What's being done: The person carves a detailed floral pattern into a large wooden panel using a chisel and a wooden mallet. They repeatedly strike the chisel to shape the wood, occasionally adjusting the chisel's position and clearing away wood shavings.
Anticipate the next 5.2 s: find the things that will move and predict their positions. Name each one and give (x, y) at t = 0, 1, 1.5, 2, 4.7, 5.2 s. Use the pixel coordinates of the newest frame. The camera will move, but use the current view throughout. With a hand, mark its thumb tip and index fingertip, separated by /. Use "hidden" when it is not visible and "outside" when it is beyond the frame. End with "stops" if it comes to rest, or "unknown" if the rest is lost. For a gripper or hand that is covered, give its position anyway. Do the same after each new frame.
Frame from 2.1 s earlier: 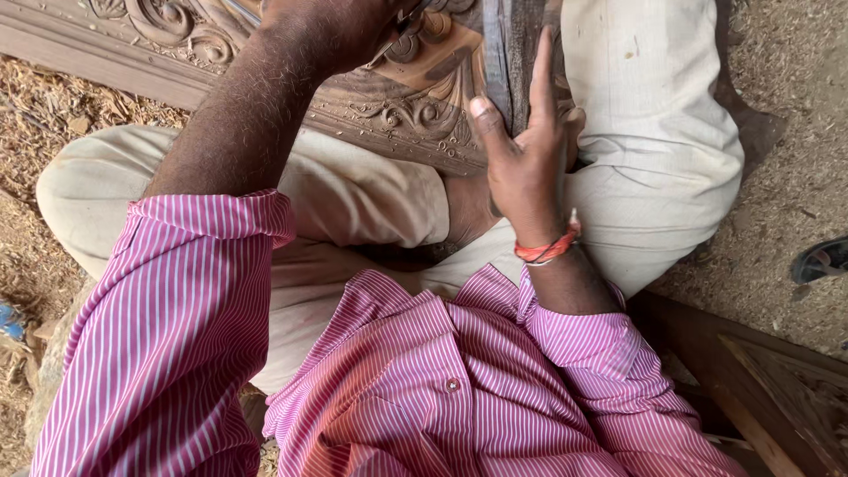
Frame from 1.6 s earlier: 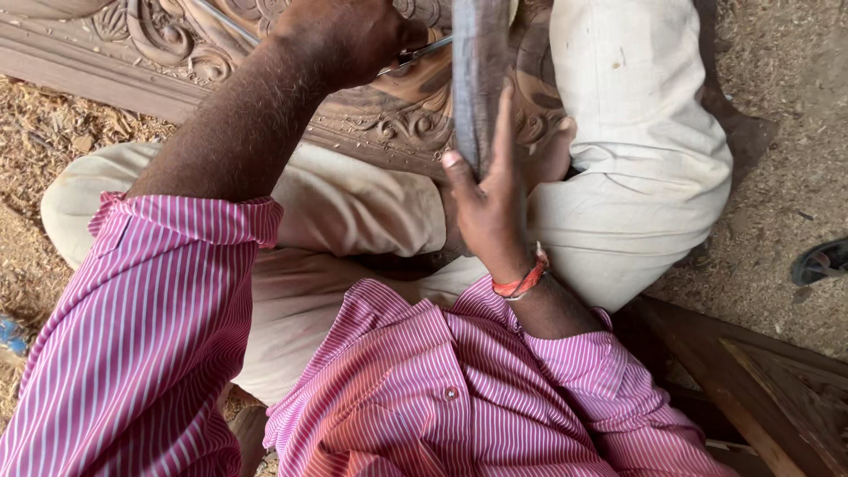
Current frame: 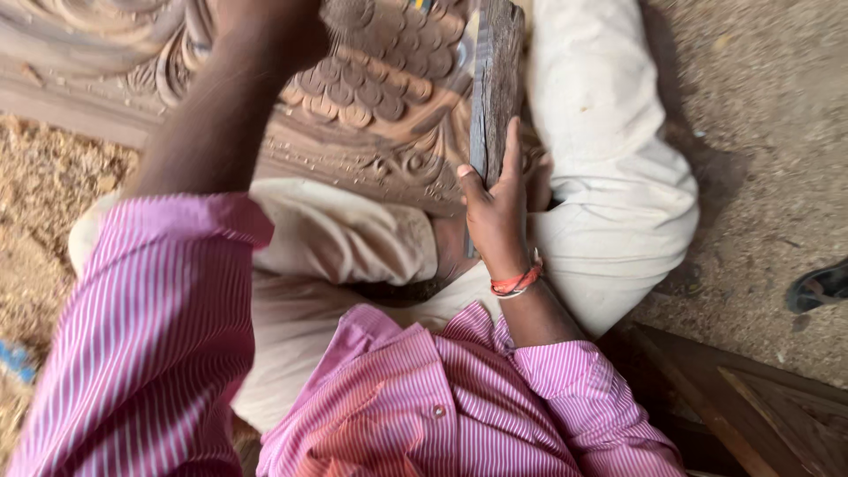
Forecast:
dark wooden mallet stick: (493, 113) (360, 84) stops
flat steel carving chisel: hidden outside (289, 8) stops
green and yellow abrasive disc piece: hidden (450, 59) (395, 80) (333, 103) (252, 87) (267, 81)
left hand: (309, 25)/(313, 10) (217, 15)/(212, 7) (188, 41)/(192, 43) (205, 46)/(170, 34) unknown
right hand: (462, 171)/(512, 120) (410, 132)/(427, 115) (464, 63)/(472, 30) (342, 108)/(329, 76) (249, 73)/(236, 66) (264, 80)/(252, 71)

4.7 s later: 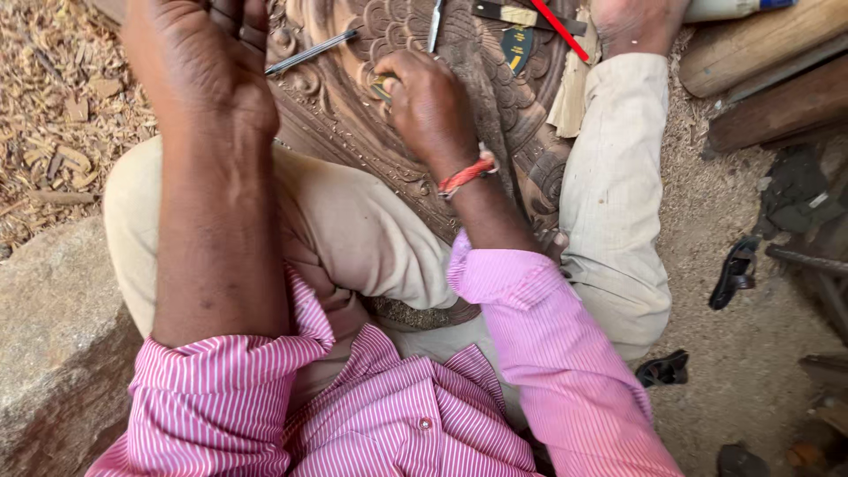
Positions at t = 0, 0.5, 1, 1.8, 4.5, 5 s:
dark wooden mallet stick: (510, 172) (510, 172) (510, 172) (519, 134) (571, 134) (595, 141)
flat steel carving chisel: (436, 21) (436, 21) (436, 21) (386, 47) (335, 8) hidden
slim steel carving gouge: hidden (317, 56) outside hidden hidden hidden
green and yellow abrasive disc piece: (383, 90) (390, 87) (529, 129) (545, 110) stops
right hand: (390, 76)/(382, 64) (392, 86)/(385, 72) (540, 120)/(547, 109) (498, 178)/(518, 153) (522, 171)/(569, 111) (547, 175)/(580, 128)

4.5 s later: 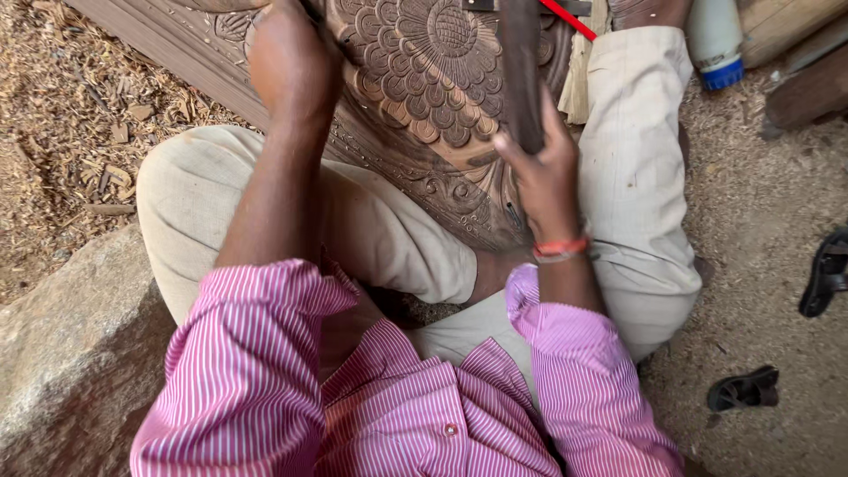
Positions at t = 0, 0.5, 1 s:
dark wooden mallet stick: (522, 86) (548, 98) (525, 87)
right hand: (494, 138)/(535, 77) (522, 141)/(554, 95) (501, 128)/(535, 79)

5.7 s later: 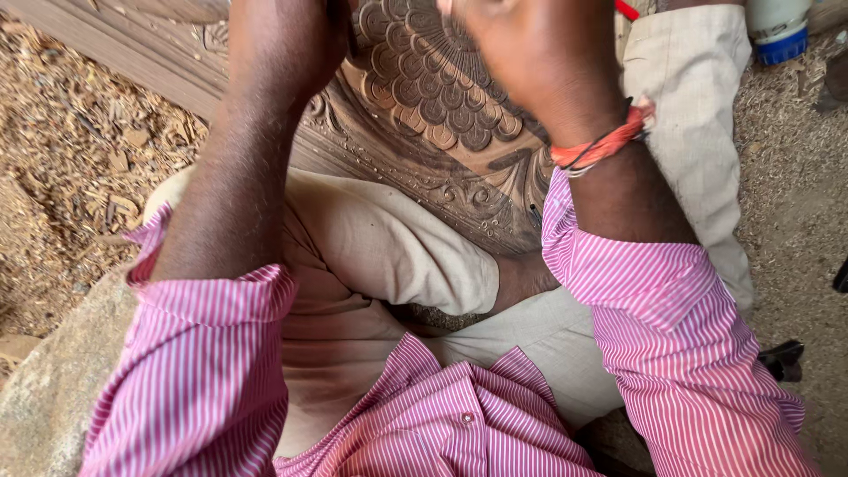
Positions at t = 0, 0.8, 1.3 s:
flat steel carving chisel: (350, 29) (372, 45) (401, 44)
left hand: outside (363, 22)/(352, 26) (423, 51)/(411, 48)

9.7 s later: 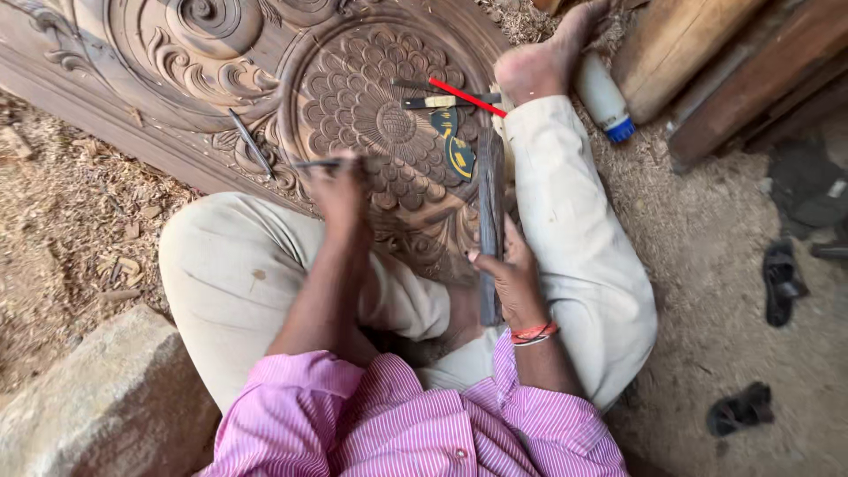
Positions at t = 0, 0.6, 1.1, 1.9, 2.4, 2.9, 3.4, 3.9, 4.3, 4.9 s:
dark wooden mallet stick: (490, 225) (443, 142) (490, 197) (498, 199) (432, 194) (451, 201) (426, 194) (438, 207) (502, 207) (503, 213)
flat steel carving chisel: (331, 163) (269, 128) (275, 148) (391, 169) (385, 170) (395, 158) (390, 170) (385, 181) (390, 177) (411, 177)
left hand: (352, 150)/(349, 153) (276, 117)/(271, 114) (284, 138)/(284, 141) (391, 181)/(387, 171) (387, 178)/(380, 166) (386, 178)/(377, 168) (384, 180)/(377, 167) (376, 192)/(370, 185) (398, 185)/(387, 174) (409, 191)/(405, 175)
right hand: (472, 257)/(487, 209) (441, 196)/(442, 181) (468, 241)/(469, 235) (469, 239)/(489, 196) (427, 243)/(468, 192) (429, 241)/(468, 190) (423, 247)/(455, 194) (421, 253)/(458, 202) (477, 233)/(522, 192) (482, 228)/(529, 192)

